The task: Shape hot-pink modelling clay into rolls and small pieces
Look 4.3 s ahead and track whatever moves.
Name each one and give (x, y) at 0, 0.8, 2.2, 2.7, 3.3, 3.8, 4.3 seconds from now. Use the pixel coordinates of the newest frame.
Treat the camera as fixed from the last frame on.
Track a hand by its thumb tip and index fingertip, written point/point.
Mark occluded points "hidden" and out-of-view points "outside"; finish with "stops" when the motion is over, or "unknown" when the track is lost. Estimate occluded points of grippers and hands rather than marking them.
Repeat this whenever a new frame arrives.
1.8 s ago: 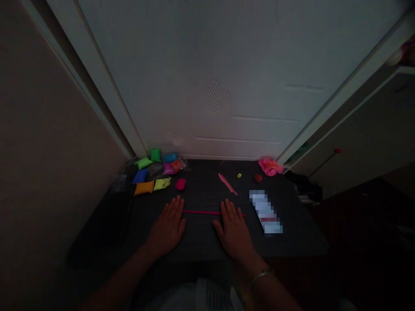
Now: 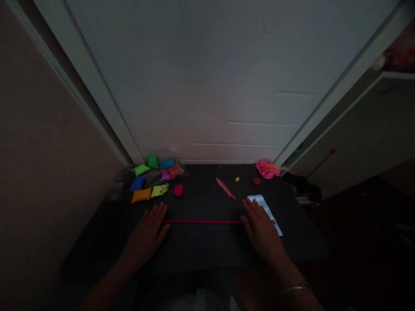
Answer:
left hand: (169, 228)/(168, 209) (184, 218)/(186, 209) (227, 227)/(228, 224) stops
right hand: (241, 220)/(240, 204) (244, 226)/(239, 226) (237, 223)/(239, 226) (239, 227)/(233, 228) (237, 222)/(232, 222) (234, 224)/(230, 224) (232, 223)/(231, 224)

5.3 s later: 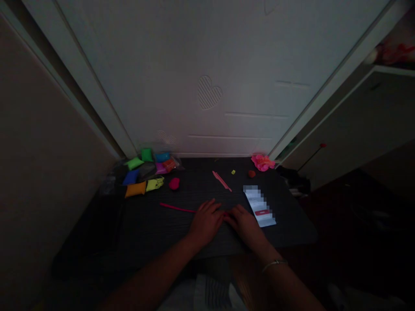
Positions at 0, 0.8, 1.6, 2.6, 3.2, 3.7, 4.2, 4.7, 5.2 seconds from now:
hot-pink clay strand: (195, 212) (194, 211) (193, 211) (220, 216) (221, 216) (219, 215) stops
left hand: (223, 217)/(225, 214) (220, 217)/(226, 213) (221, 213)/(223, 212) (217, 212)/(221, 208) (219, 213)/(220, 203) (218, 210)/(219, 199) (217, 213)/(218, 199) (214, 211)/(215, 198) (212, 212)/(213, 199)
right hand: (226, 217)/(226, 215) (226, 217)/(224, 216) (224, 217)/(221, 210) (219, 221)/(219, 211) stops

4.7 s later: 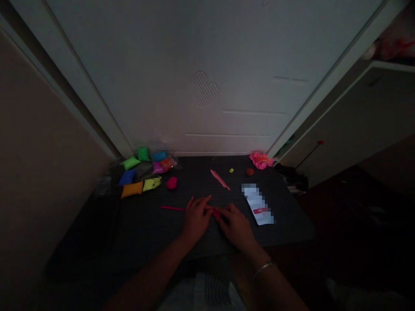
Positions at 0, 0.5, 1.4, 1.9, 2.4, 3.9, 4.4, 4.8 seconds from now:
hot-pink clay strand: (216, 213) (214, 213) (213, 214) (212, 215) (210, 215) (209, 214) stops
left hand: (211, 211)/(213, 197) (210, 211)/(211, 198) (208, 211)/(210, 197) (208, 211)/(208, 197) (207, 211)/(207, 196) (208, 212)/(204, 194) (204, 210)/(202, 193) (202, 209)/(200, 193)
right hand: (218, 217)/(215, 209) (216, 218)/(214, 209) (213, 219)/(212, 210) (211, 218)/(213, 212) (210, 219)/(212, 212) (210, 219)/(207, 208) (210, 218)/(207, 206) (206, 218)/(207, 206)

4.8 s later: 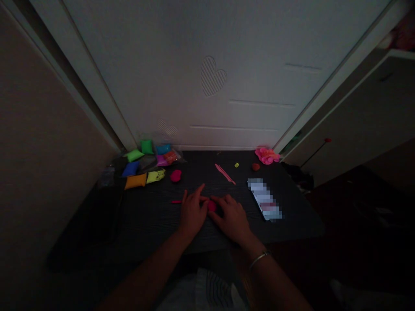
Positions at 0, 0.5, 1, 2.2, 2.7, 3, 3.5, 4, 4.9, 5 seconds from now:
hot-pink clay strand: (211, 206) (210, 207) (208, 206) (205, 207) (204, 207) (203, 207) stops
left hand: (207, 202)/(206, 185) (205, 202)/(204, 186) (202, 205)/(203, 187) (201, 205)/(200, 187) (199, 205)/(199, 188) (197, 203)/(197, 187) (196, 202)/(195, 187) (196, 203)/(196, 187) (186, 197)/(183, 184) (186, 197)/(182, 185)
right hand: (211, 210)/(212, 199) (209, 213)/(209, 199) (207, 212)/(207, 201) (204, 212)/(205, 200) (204, 211)/(205, 202) (203, 213)/(203, 199) (202, 213)/(204, 201) (201, 214)/(204, 200) (198, 214)/(200, 201) (198, 214)/(201, 203)

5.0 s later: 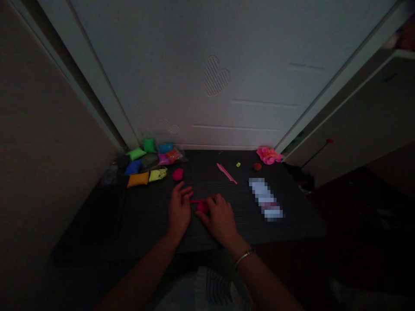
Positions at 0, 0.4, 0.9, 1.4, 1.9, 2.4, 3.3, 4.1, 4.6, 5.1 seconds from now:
left hand: (187, 195)/(184, 183) (188, 195)/(185, 183) (187, 193)/(184, 183) (203, 198)/(205, 201) (203, 194)/(204, 195) (206, 198)/(204, 193) (206, 203)/(206, 196) (206, 216)/(207, 210) (208, 202)/(208, 202) (206, 194)/(207, 196)
right hand: (199, 213)/(202, 202) (198, 213)/(202, 202) (199, 213)/(202, 202) (201, 207)/(204, 198) (202, 208)/(202, 193) (201, 210)/(202, 191) (200, 213)/(201, 191) (207, 210)/(201, 207) (207, 202)/(203, 199) (207, 196)/(203, 191)

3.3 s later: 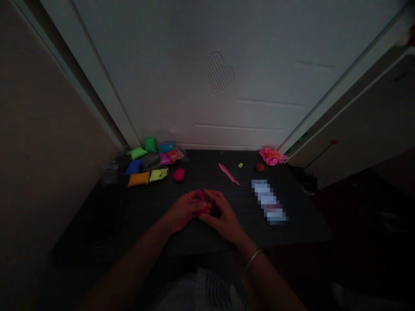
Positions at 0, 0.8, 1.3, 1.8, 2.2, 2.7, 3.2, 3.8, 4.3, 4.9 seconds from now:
hot-pink clay strand: (204, 204) (203, 214) (203, 210) (204, 206) (202, 203) (203, 205) (204, 201) (203, 200) (202, 197) (199, 194)
left hand: (208, 205)/(208, 197) (208, 218)/(209, 212) (210, 204)/(210, 203) (208, 196)/(209, 197) (205, 194)/(206, 193) (207, 196)/(207, 196) (204, 195)/(207, 193) (203, 194)/(205, 191) (202, 192)/(203, 188) (200, 190)/(200, 185)
right hand: (202, 215)/(203, 192) (209, 212)/(203, 208) (209, 204)/(205, 201) (209, 198)/(205, 192) (214, 197)/(205, 192) (212, 201)/(202, 196) (211, 197)/(202, 190) (208, 194)/(202, 190) (208, 192)/(203, 188) (205, 192)/(201, 186)

